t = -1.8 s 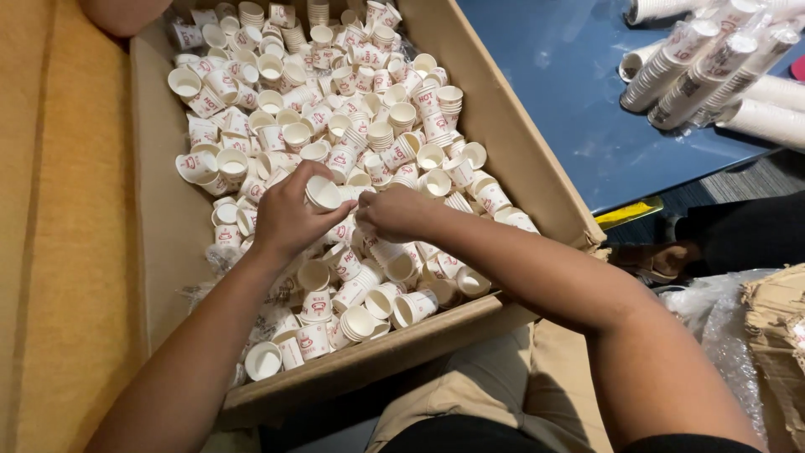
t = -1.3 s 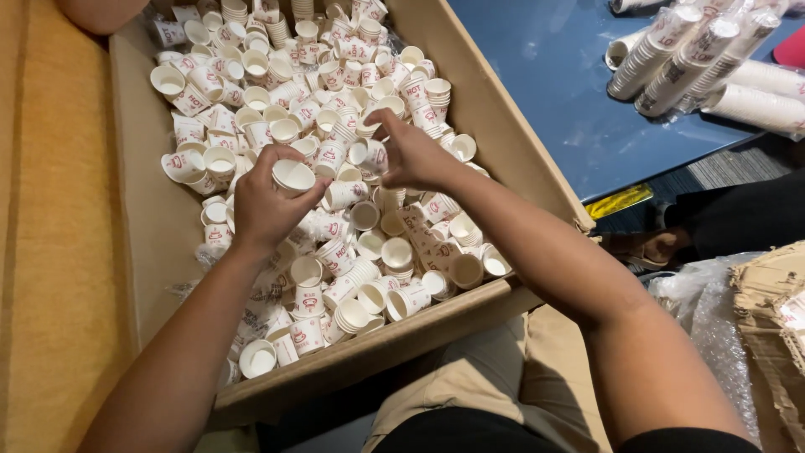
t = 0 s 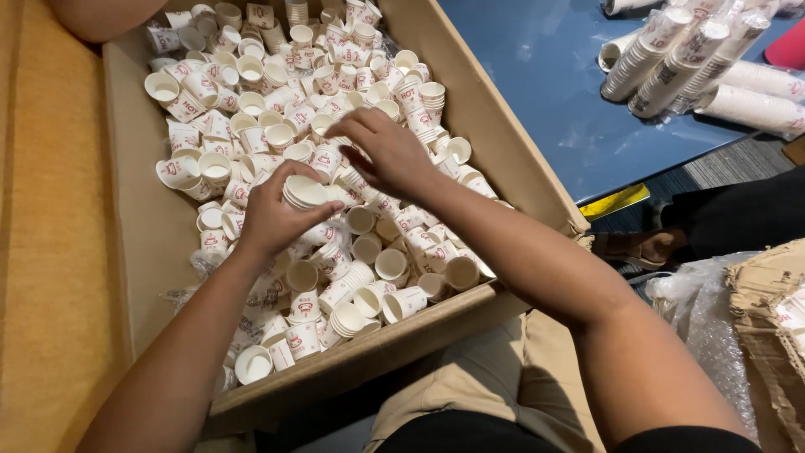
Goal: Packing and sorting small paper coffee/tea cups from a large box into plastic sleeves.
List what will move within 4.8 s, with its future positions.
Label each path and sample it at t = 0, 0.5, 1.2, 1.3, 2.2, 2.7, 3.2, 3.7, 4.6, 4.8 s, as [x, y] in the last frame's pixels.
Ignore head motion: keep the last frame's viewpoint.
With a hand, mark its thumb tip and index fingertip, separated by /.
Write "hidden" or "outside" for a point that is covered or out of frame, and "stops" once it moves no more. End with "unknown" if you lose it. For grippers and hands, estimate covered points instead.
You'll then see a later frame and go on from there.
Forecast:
stack of nested paper cups: [304, 194] [314, 193] [311, 194] [313, 195] [320, 202] [321, 200] [317, 193] [325, 194] [324, 192] [324, 200]
white paper cup with red print: hidden hidden hidden hidden hidden hidden [363, 151] [344, 173] hidden hidden
left hand: [339, 211]/[318, 185] [346, 210]/[316, 173] [347, 204]/[317, 189] [344, 204]/[318, 187] [349, 218]/[327, 187] [350, 217]/[325, 178] [352, 214]/[318, 150] [356, 217]/[329, 157] [355, 211]/[326, 145] [349, 209]/[327, 153]
right hand: [339, 158]/[326, 138] [369, 181]/[371, 132] [366, 189]/[338, 154] [371, 178]/[350, 159] [380, 207]/[353, 182] [360, 190]/[351, 149] [345, 185]/[349, 130] [327, 207]/[323, 142] [357, 156]/[348, 127] [330, 194]/[315, 160]

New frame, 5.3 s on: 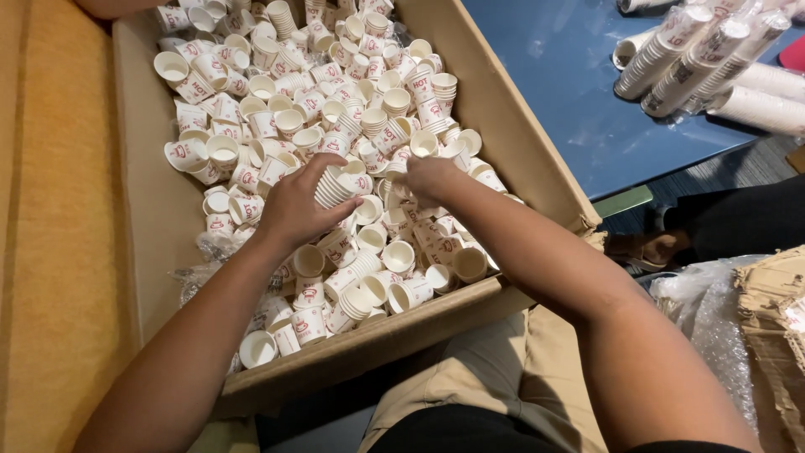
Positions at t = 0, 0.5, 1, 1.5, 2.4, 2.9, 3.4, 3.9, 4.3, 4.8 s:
stack of nested paper cups: [333, 187] [340, 186] [325, 185] [344, 211] [354, 196] [344, 206] [345, 192] [332, 199] [351, 214] [345, 211]
left hand: [361, 205]/[341, 167] [365, 205]/[340, 133] [357, 202]/[332, 162] [369, 236]/[361, 191] [376, 219]/[366, 153] [364, 217]/[353, 178] [365, 213]/[342, 155] [358, 209]/[340, 184] [369, 226]/[361, 190] [366, 225]/[355, 181]
right hand: [422, 208]/[397, 183] [366, 169]/[350, 133] [353, 190]/[362, 183] [406, 210]/[392, 198] [362, 179]/[363, 162] [368, 204]/[373, 199] [363, 154]/[358, 126] [383, 192]/[365, 165] [414, 233]/[412, 205] [364, 172]/[373, 187]

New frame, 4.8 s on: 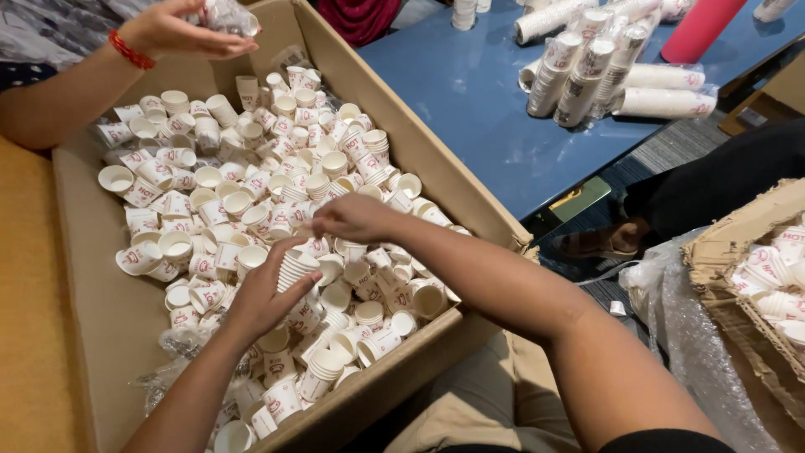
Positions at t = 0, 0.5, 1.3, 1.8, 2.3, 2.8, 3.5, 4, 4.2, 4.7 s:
stack of nested paper cups: [297, 271] [309, 276] [316, 275] [316, 267] [331, 277] [307, 260] [319, 277] [315, 273] [317, 272] [313, 266]
white paper cup with red print: hidden hidden hidden hidden hidden hidden hidden [361, 185] [346, 190] [333, 237]
left hand: [320, 279]/[302, 240] [329, 281]/[315, 249] [336, 285]/[319, 245] [337, 277]/[321, 241] [352, 291]/[339, 248] [329, 271]/[299, 226] [338, 287]/[323, 251] [338, 286]/[317, 241] [338, 284]/[307, 227] [332, 277]/[311, 234]
right hand: [310, 229]/[323, 240] [371, 213]/[370, 215] [344, 197]/[340, 172] [341, 208]/[335, 194] [367, 202]/[353, 195] [312, 247]/[287, 215] [392, 235]/[394, 216] [367, 187]/[369, 179] [330, 186]/[351, 176] [331, 231]/[327, 226]

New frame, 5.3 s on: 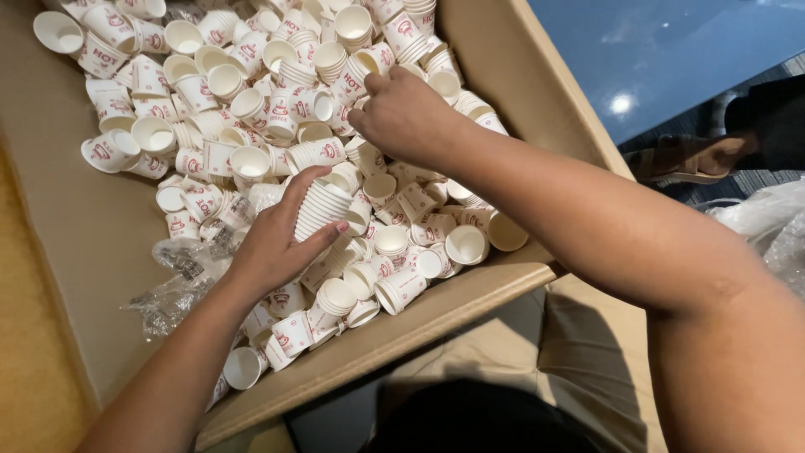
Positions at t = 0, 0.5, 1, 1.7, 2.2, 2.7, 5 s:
stack of nested paper cups: [321, 210] [325, 206] [329, 204] [331, 207] [333, 206] [326, 207] [348, 218]
left hand: [343, 228]/[325, 168] [344, 224]/[320, 156] [344, 225]/[315, 148] [349, 225]/[333, 165] [354, 227]/[334, 164] [352, 230]/[324, 163] [357, 255]/[350, 166]
right hand: [376, 129]/[378, 122] [342, 138]/[332, 94] [339, 182]/[314, 145] [413, 139]/[392, 121] [414, 129]/[392, 114] [387, 129]/[370, 86] [401, 120]/[407, 106]

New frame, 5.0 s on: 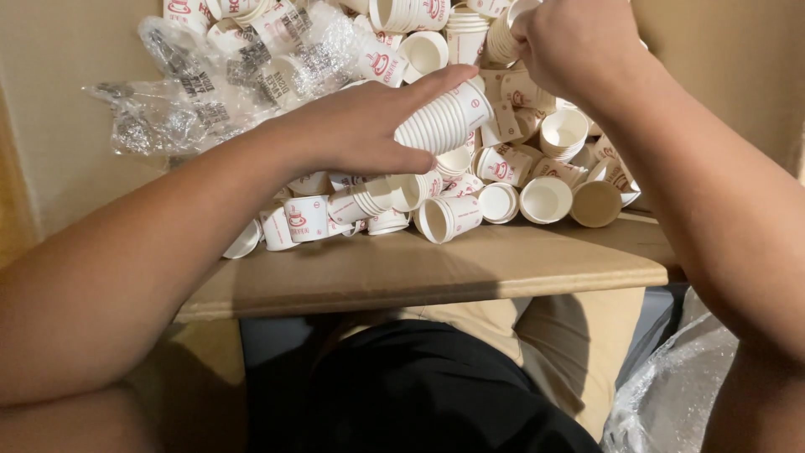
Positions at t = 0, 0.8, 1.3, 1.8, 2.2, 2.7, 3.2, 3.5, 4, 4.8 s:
stack of nested paper cups: [434, 122] [437, 105] [445, 100] [436, 143] [435, 144] [451, 92] [455, 201] [456, 190] [443, 83] [424, 148]
white paper cup with red print: [518, 25] [493, 53] [474, 79] hidden hidden hidden hidden hidden hidden hidden
left hand: [422, 168]/[469, 63] [430, 149]/[445, 54] [441, 149]/[464, 40] [427, 188]/[458, 99] [426, 187]/[459, 92] [458, 130]/[464, 4] [442, 226]/[489, 157] [435, 209]/[484, 138] [467, 132]/outside [456, 121]/[469, 76]
right hand: [525, 49]/[541, 37] [498, 7]/[482, 31] [486, 52]/[475, 72] [551, 33]/[548, 31] [539, 17]/[568, 3] [487, 49]/[471, 23] [491, 110]/[503, 96] [510, 92]/[515, 86] [492, 33]/[474, 71] [522, 75]/[534, 77]

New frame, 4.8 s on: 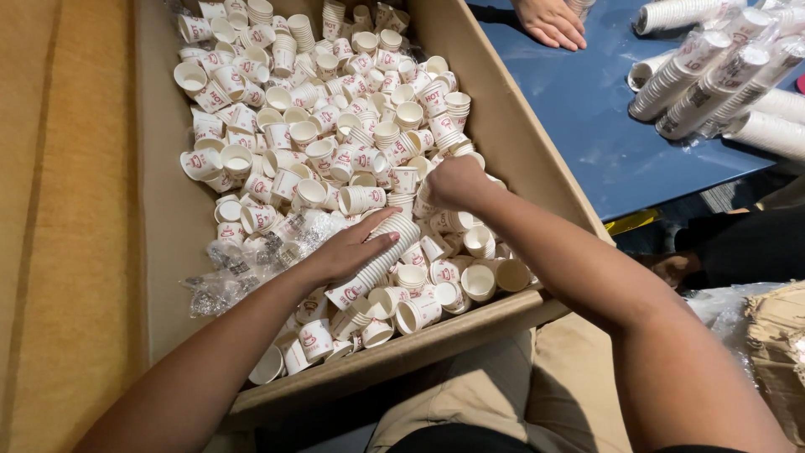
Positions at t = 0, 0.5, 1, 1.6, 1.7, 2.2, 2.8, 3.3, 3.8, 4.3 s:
stack of nested paper cups: [375, 258] [367, 250] [372, 255] [380, 284] [390, 287] [632, 144] [620, 133] stops
clear plastic sleeve: [270, 252] [270, 252] [270, 252] [270, 252] [270, 252] [270, 252] [270, 252] [271, 261] [347, 292] [395, 283]
left hand: [394, 236]/[396, 206] [399, 254]/[383, 182] [384, 217]/[393, 198] [371, 212]/[395, 205] [376, 226]/[403, 228] [332, 383]/[332, 366] outside/[308, 447] [284, 257]/[280, 212] [389, 264]/[388, 179] [376, 208]/[392, 184]
right hand: [438, 192]/[447, 190] [384, 214]/[384, 220] [432, 199]/[426, 165] [388, 319]/[358, 232] [402, 315]/[381, 245] [587, 155]/[622, 138] [613, 149]/[659, 126] [433, 279]/[431, 246] [392, 230]/[401, 189] [422, 203]/[419, 191]

